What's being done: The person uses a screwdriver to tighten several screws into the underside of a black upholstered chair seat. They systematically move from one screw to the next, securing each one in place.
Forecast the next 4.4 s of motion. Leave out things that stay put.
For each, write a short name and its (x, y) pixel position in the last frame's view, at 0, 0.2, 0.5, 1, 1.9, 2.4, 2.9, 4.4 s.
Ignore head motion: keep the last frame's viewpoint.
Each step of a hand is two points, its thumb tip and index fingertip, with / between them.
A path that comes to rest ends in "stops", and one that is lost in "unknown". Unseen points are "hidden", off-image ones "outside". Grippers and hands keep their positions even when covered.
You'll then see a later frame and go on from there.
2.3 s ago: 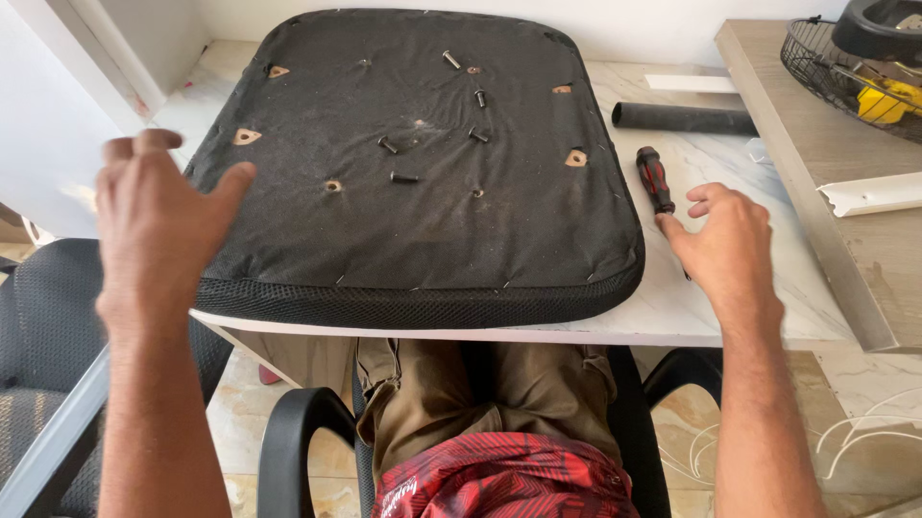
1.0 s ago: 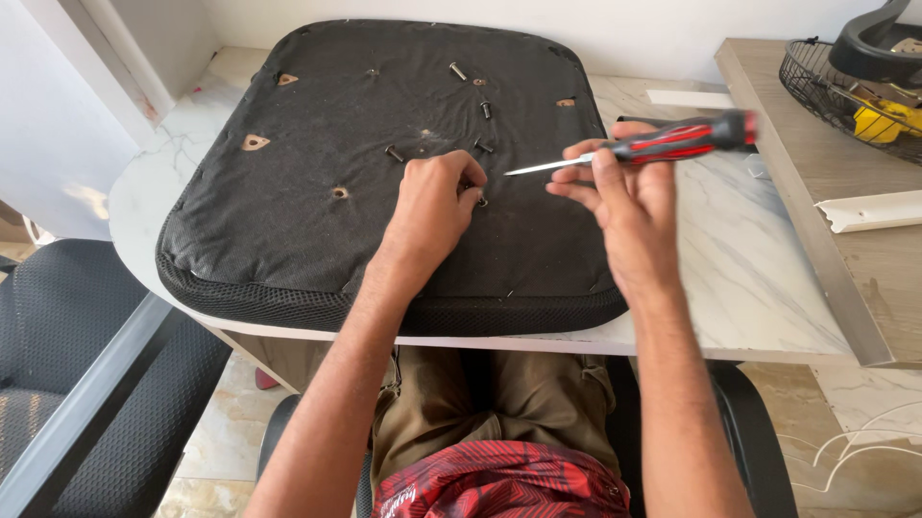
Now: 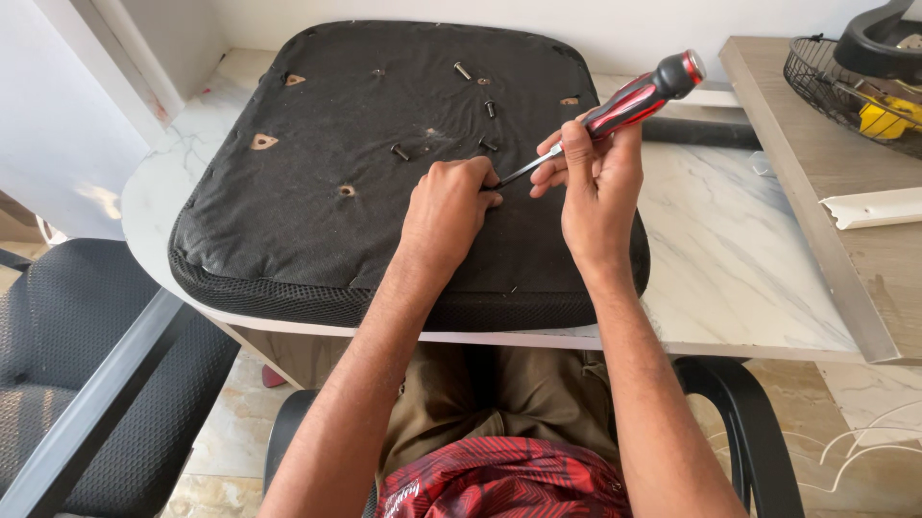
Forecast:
red and black screwdriver: (605, 119) (608, 114) (593, 89) (563, 90) (623, 139) (627, 146) (635, 148) (596, 26)
black screw: (493, 187) (496, 182) (498, 180) (462, 165) (408, 142) (413, 134) stops
left hand: (498, 195)/(491, 186) (499, 191)/(491, 186) (504, 190)/(494, 183) (500, 200)/(491, 189) (397, 157)/(386, 135) (160, 172)/(142, 213) (171, 176)/(151, 207) (402, 119)/(397, 116)
right hand: (574, 123)/(579, 118) (579, 114)/(582, 113) (559, 93)/(573, 94) (530, 99)/(539, 99) (611, 146)/(631, 137) (610, 142)/(631, 152) (616, 146)/(636, 155) outside/(594, 13)

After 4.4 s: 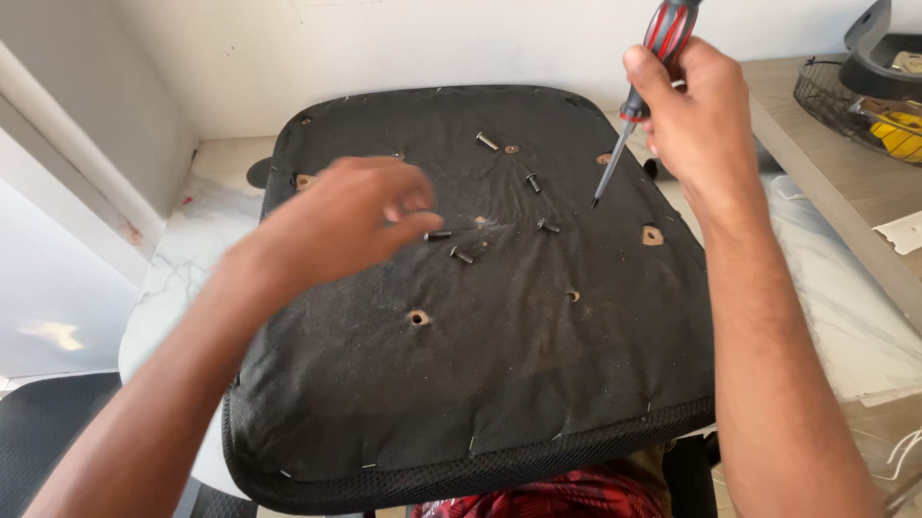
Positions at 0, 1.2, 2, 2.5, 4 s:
red and black screwdriver: (644, 89) (778, 112) (781, 117) (786, 118) (732, 124)
black screw: (549, 226) hidden (671, 210) (668, 209) (648, 222)
left hand: (435, 222)/(420, 212) (654, 230)/(652, 211) (661, 229)/(654, 207) (661, 228)/(651, 211) (641, 228)/(648, 219)
right hand: (634, 55)/(638, 74) (763, 92)/(772, 104) (781, 90)/(778, 103) (778, 91)/(774, 105) (700, 127)/(719, 113)

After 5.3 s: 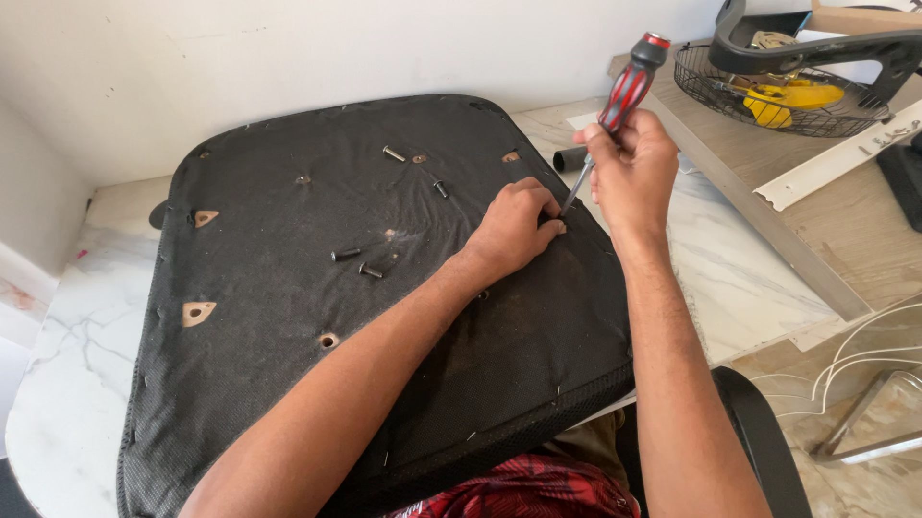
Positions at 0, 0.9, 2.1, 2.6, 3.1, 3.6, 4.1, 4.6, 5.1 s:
red and black screwdriver: (614, 118) (603, 121) (599, 119) (573, 162) (546, 194) (527, 199) (536, 225) stops
left hand: (559, 228)/(553, 217) (560, 230)/(552, 218) (511, 273)/(501, 230) (545, 330)/(602, 272) (695, 488)/(756, 385) (719, 444)/(752, 402) (737, 428)/(738, 447) (699, 441)/(698, 429) (733, 436)/(724, 411)
right hand: (593, 131)/(603, 124) (580, 131)/(604, 119) (571, 136)/(596, 106) (560, 176)/(565, 143) (540, 212)/(534, 182) (541, 221)/(534, 186) (660, 309)/(647, 305) (605, 475)/(619, 489) outside/(651, 517)

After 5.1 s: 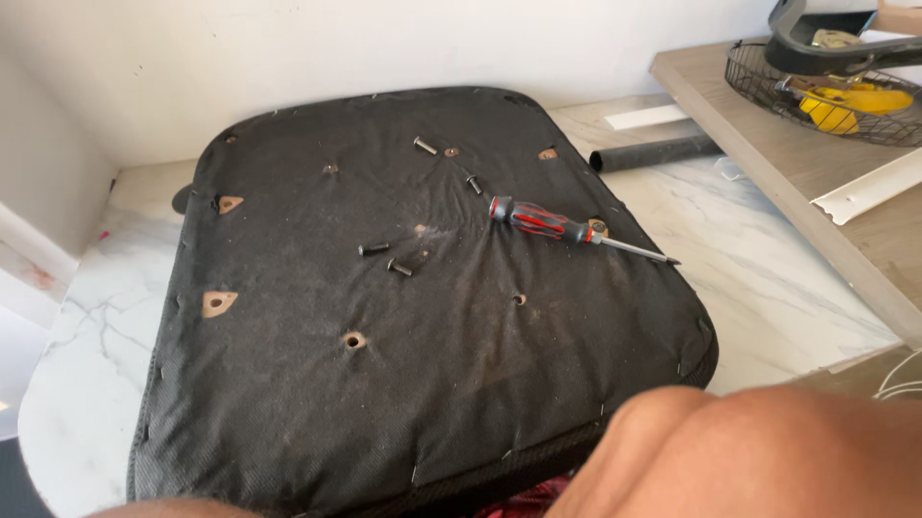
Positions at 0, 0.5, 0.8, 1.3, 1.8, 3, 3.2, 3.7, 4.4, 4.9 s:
red and black screwdriver: (573, 232) (573, 232) (573, 232) (570, 224) (567, 220) (676, 119) (686, 119) (683, 116) (674, 115) (667, 113)
left hand: (806, 466)/(792, 438) outside/(905, 365) outside (722, 313)/(800, 231) (505, 231)/(503, 217) (579, 245)/(583, 201) (585, 254)/(588, 222) (593, 262)/(594, 220) (610, 271)/(599, 219) (626, 274)/(598, 217)
right hand: outside (657, 410)/(652, 420) (675, 251)/(657, 254) (691, 200)/(684, 169) (545, 246)/(548, 201) (691, 87)/(720, 75) (692, 91)/(738, 74) (686, 88)/(737, 69) (673, 101)/(716, 64) (645, 109)/(663, 81)

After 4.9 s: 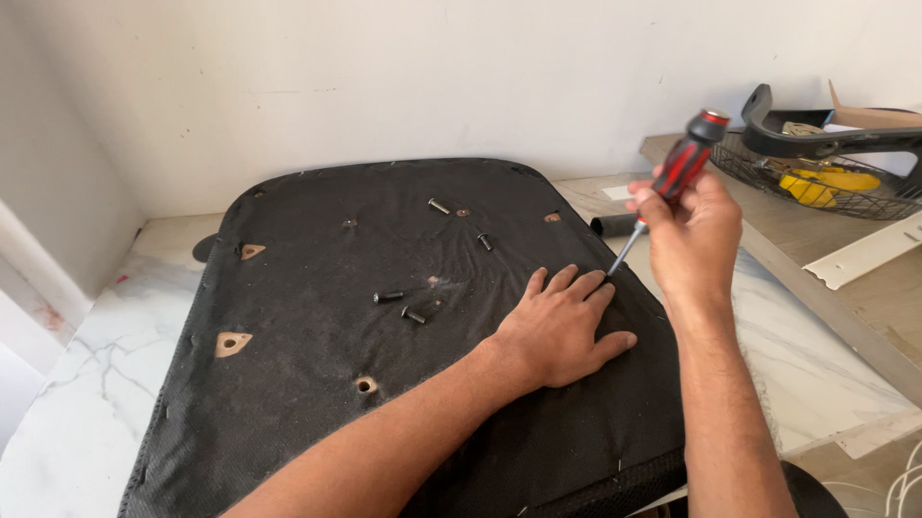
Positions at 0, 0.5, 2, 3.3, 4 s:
right hand: (643, 191)/(658, 167) (629, 196)/(661, 173) (643, 207)/(654, 168) (638, 200)/(646, 187) (647, 204)/(668, 176)

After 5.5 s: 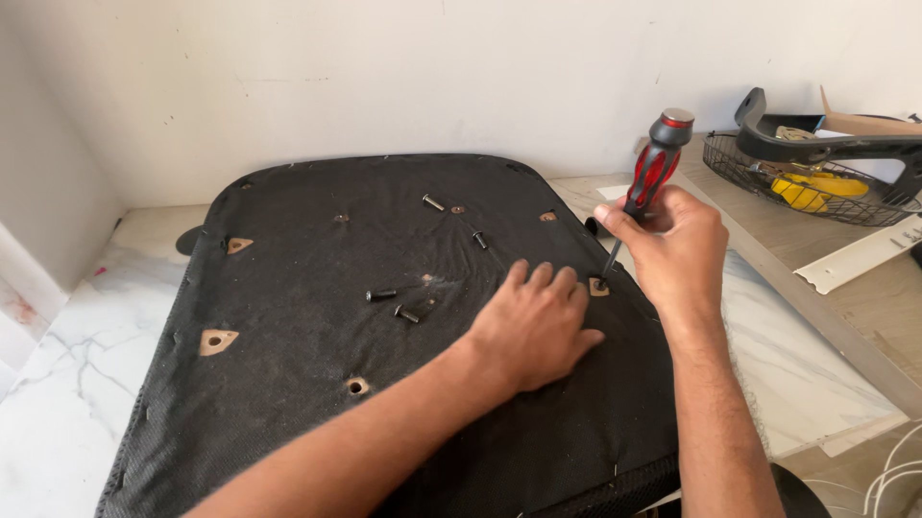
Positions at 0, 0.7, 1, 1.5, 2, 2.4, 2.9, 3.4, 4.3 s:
red and black screwdriver: (641, 194) (611, 206) (641, 252) (682, 268) (652, 269) (644, 263) (590, 230) (595, 229) (586, 230)
black screw: (406, 314) (466, 317) (492, 318) (537, 321) (528, 335) stops
left hand: (596, 342)/(569, 302) (405, 311)/(417, 324) (523, 349)/(539, 346) (527, 353)/(532, 346) (524, 351)/(528, 331) (524, 355)/(523, 340) (524, 355)/(519, 344) (524, 352)/(520, 343) (533, 357)/(519, 344)
right hand: (605, 211)/(621, 210) (575, 200)/(582, 215) (608, 233)/(617, 257) (669, 244)/(668, 258) (624, 248)/(630, 261) (611, 242)/(616, 258) (552, 215)/(568, 228) (557, 211)/(583, 219) (559, 234)/(571, 217)

